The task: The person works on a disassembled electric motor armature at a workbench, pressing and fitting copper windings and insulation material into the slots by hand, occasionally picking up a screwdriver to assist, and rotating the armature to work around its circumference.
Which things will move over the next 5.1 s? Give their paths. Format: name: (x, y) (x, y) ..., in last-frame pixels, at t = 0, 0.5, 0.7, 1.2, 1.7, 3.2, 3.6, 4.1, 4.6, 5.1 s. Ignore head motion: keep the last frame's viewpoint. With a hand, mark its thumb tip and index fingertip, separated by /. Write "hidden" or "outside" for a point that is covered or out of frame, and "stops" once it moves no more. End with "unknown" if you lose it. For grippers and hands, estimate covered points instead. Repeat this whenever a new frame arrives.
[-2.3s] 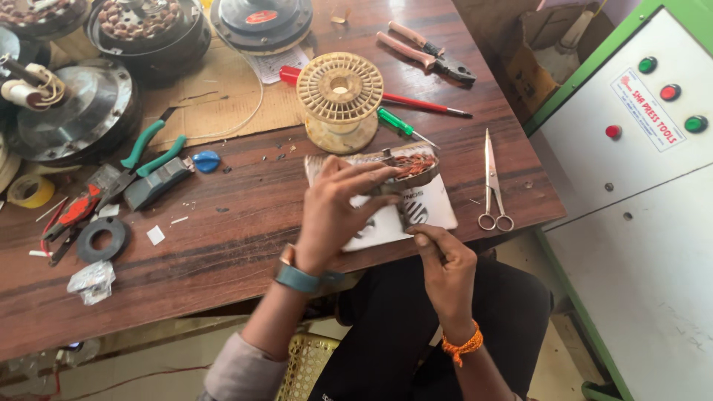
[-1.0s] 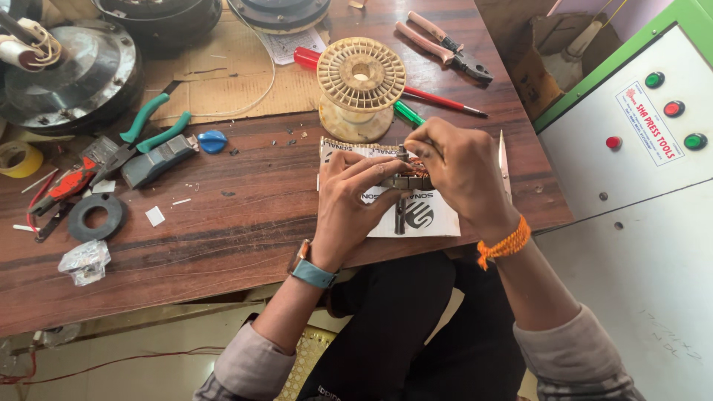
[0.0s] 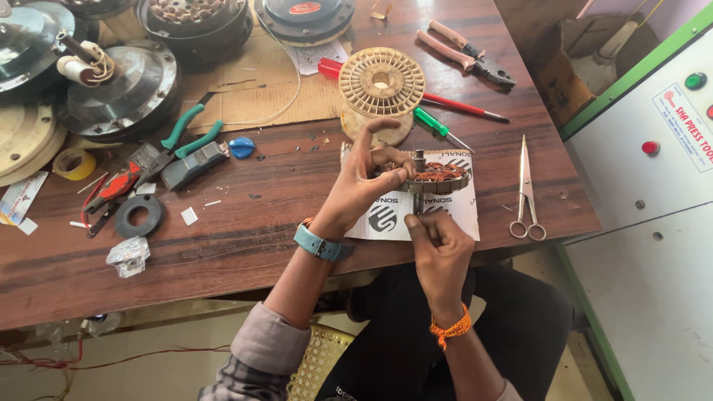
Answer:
left hand: (402, 176)/(397, 123) (432, 197)/(445, 170) (431, 195)/(441, 170) (437, 201)/(429, 171) (426, 168)/(400, 107) (441, 197)/(437, 171) (425, 167)/(393, 109) (412, 181)/(403, 125) (441, 195)/(435, 170) (431, 173)/(393, 108)
right hand: (409, 216)/(411, 228) (478, 202)/(485, 201) (451, 173)/(462, 170) (437, 136)/(447, 130) (438, 156)/(444, 154) (466, 150)/(473, 147) (422, 144)/(434, 136) (421, 214)/(427, 226) (501, 186)/(513, 193) (443, 140)/(459, 140)

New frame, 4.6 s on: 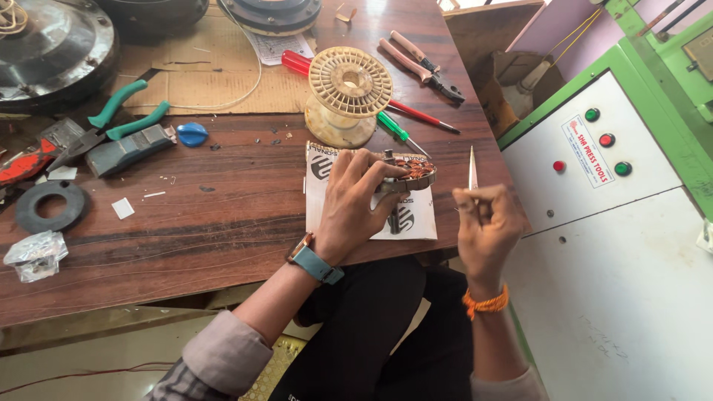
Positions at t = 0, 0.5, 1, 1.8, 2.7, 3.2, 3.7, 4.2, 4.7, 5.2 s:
left hand: (402, 196)/(400, 171) (395, 175)/(359, 108) (384, 181)/(365, 121) (402, 196)/(402, 173) (389, 176)/(361, 113) (402, 205)/(394, 156) (401, 197)/(404, 174) (397, 177)/(359, 110) (381, 185)/(366, 123) (396, 198)/(398, 174)
right hand: (455, 190)/(465, 197) (406, 144)/(420, 145) (392, 197)/(401, 197) (443, 177)/(451, 179) (390, 161)/(400, 157) (404, 225)/(407, 229) (438, 182)/(452, 187) (398, 150)/(410, 144) (385, 206)/(394, 205) (433, 212)/(438, 218)

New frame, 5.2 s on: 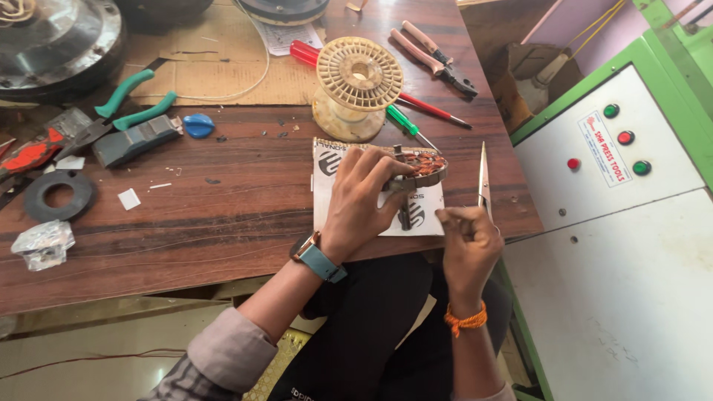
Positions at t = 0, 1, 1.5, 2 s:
left hand: (404, 194)/(406, 169) (396, 171)/(367, 109) (381, 187)/(372, 134) (397, 192)/(378, 126)
right hand: (441, 209)/(446, 215) (398, 154)/(410, 149) (385, 214)/(389, 219) (401, 222)/(402, 217)

